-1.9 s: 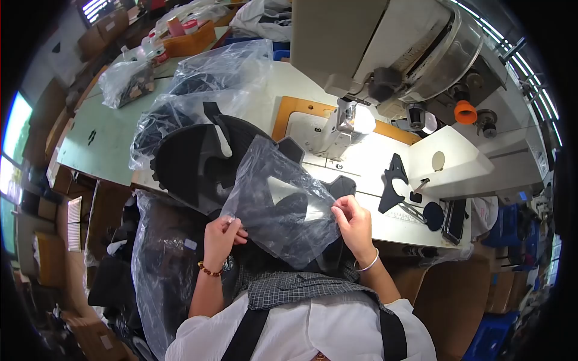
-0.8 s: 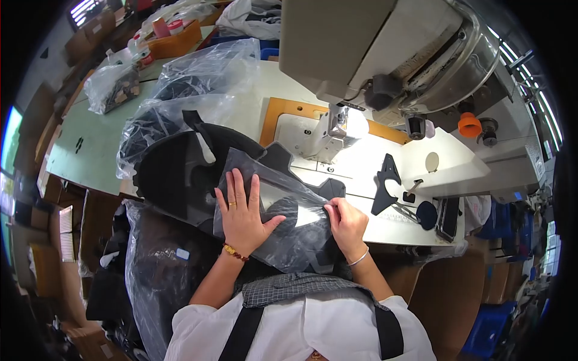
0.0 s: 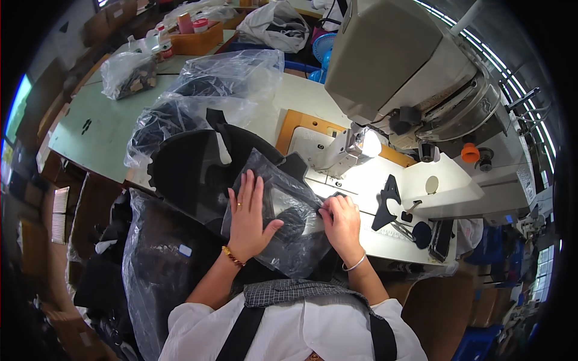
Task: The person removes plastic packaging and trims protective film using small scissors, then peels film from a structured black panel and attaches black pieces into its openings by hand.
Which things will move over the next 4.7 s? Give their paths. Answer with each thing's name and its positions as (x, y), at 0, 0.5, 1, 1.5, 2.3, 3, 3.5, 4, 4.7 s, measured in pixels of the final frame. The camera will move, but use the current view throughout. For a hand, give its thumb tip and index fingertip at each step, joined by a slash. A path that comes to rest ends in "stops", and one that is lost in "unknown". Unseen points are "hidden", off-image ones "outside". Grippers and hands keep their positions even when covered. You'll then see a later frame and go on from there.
flat clear plastic bag: (282, 215) (281, 213) (282, 216) (283, 218) (280, 233) (278, 231) (278, 231) (278, 231) hidden
crumpled plastic film scrap: hidden hidden hidden hidden (238, 131) (345, 192) (375, 250) (363, 255) (367, 257)
large black panel with openings: (235, 188) (235, 188) (237, 197) (238, 198) (233, 217) (244, 221) stops
left hand: (285, 221)/(257, 179) (255, 195)/(245, 169) (256, 198)/(243, 166) (259, 198)/(247, 171) (247, 218)/(231, 203) (302, 248)/(272, 225) (360, 255)/(372, 232) (345, 269)/(347, 273) (367, 259)/(376, 254)
right hand: (323, 211)/(327, 206) (329, 202)/(332, 200) (328, 200)/(331, 197) (330, 208)/(337, 202) (261, 143)/(254, 129) (358, 230)/(364, 230) (376, 282)/(390, 271) (356, 281)/(374, 266) (370, 251)/(364, 249)

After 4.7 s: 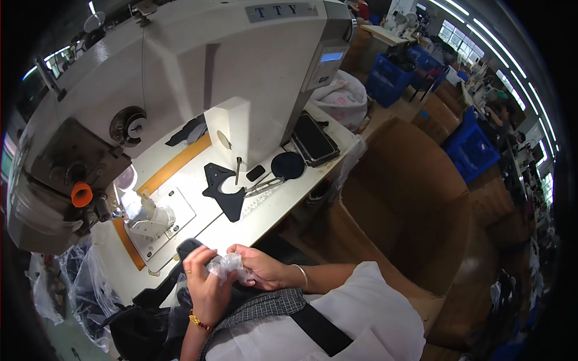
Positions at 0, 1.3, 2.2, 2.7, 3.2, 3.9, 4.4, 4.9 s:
flat clear plastic bag: hidden (210, 288) (208, 290) (222, 288) (211, 287) (207, 285) (216, 273) (225, 270)
crumpled plastic film scrap: (228, 266) (330, 183) hidden hidden hidden hidden hidden hidden
left hand: (227, 270)/(221, 265) (221, 293)/(214, 280) (204, 289)/(201, 280) (198, 284)/(196, 278) (151, 296)/(174, 284) (165, 320)/(150, 320) (172, 315)/(164, 318) (186, 297)/(164, 294)
right hand: (230, 255)/(227, 257) (329, 187)/(335, 181) (309, 206)/(308, 198) (317, 212)/(309, 198) (200, 284)/(190, 270) (189, 258)/(196, 259) (187, 248)/(188, 248) (193, 249)/(193, 249)

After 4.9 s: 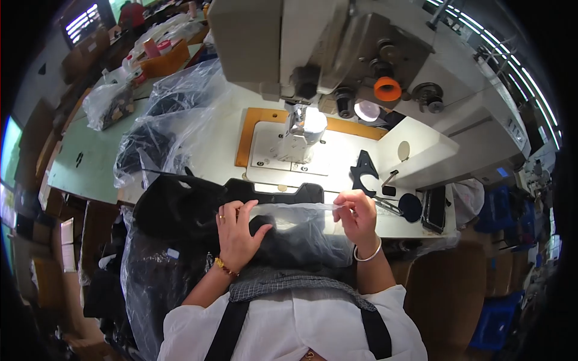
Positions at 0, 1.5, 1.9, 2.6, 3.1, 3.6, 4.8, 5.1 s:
flat clear plastic bag: (303, 233) (358, 192) (361, 185) (347, 219) (327, 231) (325, 212) (304, 193) (303, 187)
left hand: (269, 225)/(255, 205) (326, 190)/(329, 187) (316, 190)/(336, 187) (323, 177)/(335, 187) (316, 166)/(327, 176) (304, 159)/(313, 168) (277, 143)/(288, 152) (280, 135)/(288, 144)
right hand: (337, 202)/(338, 201) (331, 214)/(342, 215) (332, 204)/(341, 204) (386, 219)/(391, 200) (370, 233)/(364, 229) (365, 169)/(370, 172) (349, 153)/(338, 155) (331, 153)/(326, 155)

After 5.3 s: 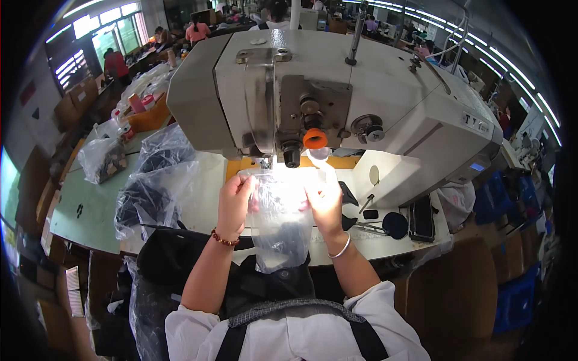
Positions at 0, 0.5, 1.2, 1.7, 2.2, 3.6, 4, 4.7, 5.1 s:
small metal scissors: (370, 228) (370, 228) (370, 228) (370, 228) (370, 228) (367, 227) (318, 287) (312, 281) (313, 281)
left hand: (251, 179)/(257, 185) (258, 173)/(263, 177) (257, 169)/(264, 176) (255, 173)/(263, 176) (261, 243)/(262, 239) (294, 261)/(298, 264) (298, 258)/(301, 261) (306, 261)/(307, 264) (308, 261)/(309, 264)
right hand: (307, 182)/(309, 167) (314, 177)/(315, 161) (320, 185)/(317, 165) (318, 189)/(314, 178) (306, 242)/(303, 241) (375, 234)/(375, 230) (324, 284)/(310, 294) (320, 278)/(305, 296) (322, 279)/(307, 296)

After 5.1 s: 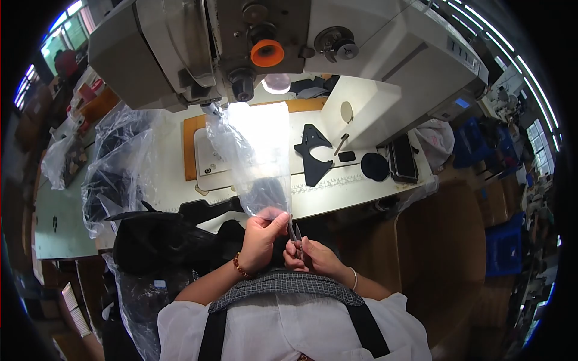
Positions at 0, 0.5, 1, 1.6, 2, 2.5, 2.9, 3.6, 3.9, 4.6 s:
flat clear plastic bag: (256, 162) (256, 163) (256, 164) (256, 163) (255, 163) (255, 163) (255, 163) (254, 166) (251, 167) (247, 169)
small metal scissors: (295, 237) (295, 239) (295, 236) (298, 231) (298, 230) (300, 228) (296, 219) (295, 195) (294, 179) (297, 159)
right hand: (305, 234)/(292, 256) (304, 235)/(292, 257) (305, 231)/(293, 254) (305, 222)/(299, 247) (304, 222)/(296, 246) (306, 218)/(296, 236) (302, 209)/(295, 229) (299, 185)/(302, 206) (299, 171)/(300, 190) (294, 147)/(300, 171)

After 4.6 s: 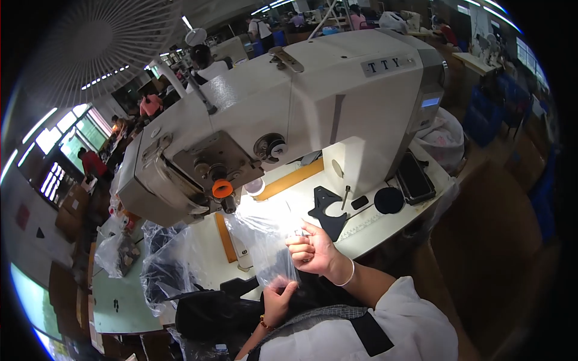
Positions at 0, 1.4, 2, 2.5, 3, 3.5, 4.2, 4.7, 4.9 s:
flat clear plastic bag: (269, 245) (266, 246) (272, 251) (305, 249) (310, 237) (317, 239) (311, 234) (278, 274) (273, 298)
small metal scissors: (300, 229) (375, 213) stops
small black forked piece: (323, 212) (323, 212) (323, 212) (323, 212) (321, 204) (323, 204) (305, 193) (310, 200) (310, 200)
left hand: (296, 284)/(295, 286) (289, 287)/(295, 291) (287, 290)/(302, 293) (317, 293)/(325, 298) (307, 251)/(308, 230) (308, 247)/(307, 226) (302, 236)/(301, 222) (269, 271)/(263, 251) (266, 300)/(259, 291)
right hand: (299, 218)/(307, 237) (335, 231)/(337, 229) (291, 241)/(289, 239) (310, 234)/(309, 232) (323, 227)/(312, 224) (323, 231)/(313, 206) (318, 214)/(307, 204) (303, 316)/(278, 247) (280, 284)/(274, 281)

